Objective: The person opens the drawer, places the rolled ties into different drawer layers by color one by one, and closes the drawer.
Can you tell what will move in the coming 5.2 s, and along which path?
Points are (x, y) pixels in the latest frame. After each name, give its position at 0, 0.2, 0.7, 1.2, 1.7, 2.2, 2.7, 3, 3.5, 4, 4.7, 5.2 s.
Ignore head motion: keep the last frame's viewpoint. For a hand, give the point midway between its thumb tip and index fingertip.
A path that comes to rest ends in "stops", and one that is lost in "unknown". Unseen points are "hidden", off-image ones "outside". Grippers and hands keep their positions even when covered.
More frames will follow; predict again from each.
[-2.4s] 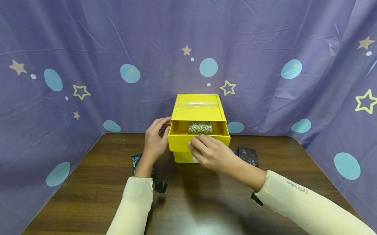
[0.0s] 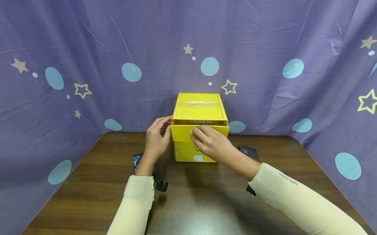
right hand: (189, 134) (189, 134) (189, 132) (188, 130) (188, 129) (188, 128) (188, 128) (187, 130) (187, 141) (189, 146) stops

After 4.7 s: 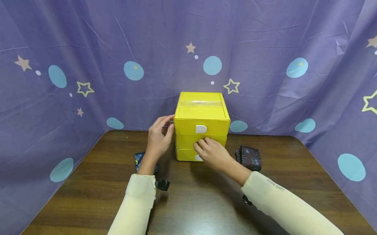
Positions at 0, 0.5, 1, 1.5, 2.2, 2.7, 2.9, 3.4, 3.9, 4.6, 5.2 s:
yellow drawer with wire loop: (201, 142) (201, 142) (201, 142) (201, 143) (200, 145) (201, 146) (201, 146) (201, 148) stops
right hand: (193, 147) (194, 146) (194, 146) (194, 147) (193, 149) (193, 150) (194, 151) (194, 153) (194, 154) (194, 155) (194, 159)

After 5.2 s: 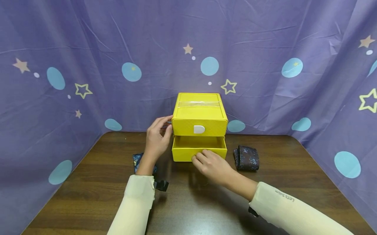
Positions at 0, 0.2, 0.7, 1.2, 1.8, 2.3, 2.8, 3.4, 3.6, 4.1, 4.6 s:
yellow drawer with wire loop: (199, 149) (199, 150) (200, 151) (199, 152) (200, 154) (200, 156) (200, 157) (199, 159) (199, 160) (199, 162) (199, 164)
right hand: (192, 159) (192, 159) (192, 162) (193, 164) (193, 168) (193, 172) (193, 174) (192, 178) (191, 180) (191, 184) (190, 189)

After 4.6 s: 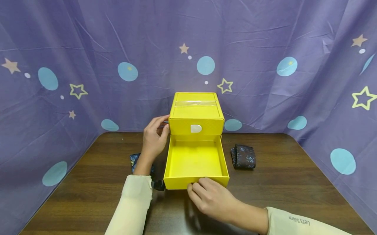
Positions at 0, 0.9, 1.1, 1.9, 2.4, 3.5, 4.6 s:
right hand: (187, 188) (187, 194) (187, 195) (182, 199) (184, 183) (232, 141) (237, 156)

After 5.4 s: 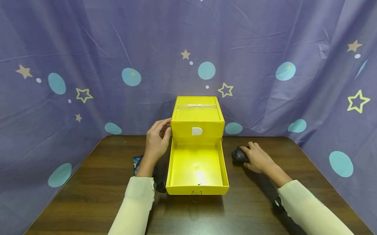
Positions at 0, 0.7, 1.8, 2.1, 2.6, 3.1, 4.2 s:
rolled brown floral tie: (242, 155) (242, 154) (245, 141) (242, 140) (238, 143) (228, 148) (203, 154)
right hand: (238, 155) (240, 153) (240, 141) (238, 141) (235, 144) (225, 149) (199, 155)

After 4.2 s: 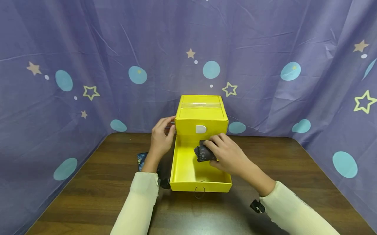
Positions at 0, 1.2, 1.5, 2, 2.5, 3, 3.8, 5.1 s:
rolled brown floral tie: (207, 151) (202, 158) stops
right hand: (202, 152) (194, 163) (195, 165) (192, 164) (188, 174) (186, 190) (188, 200) (194, 193)

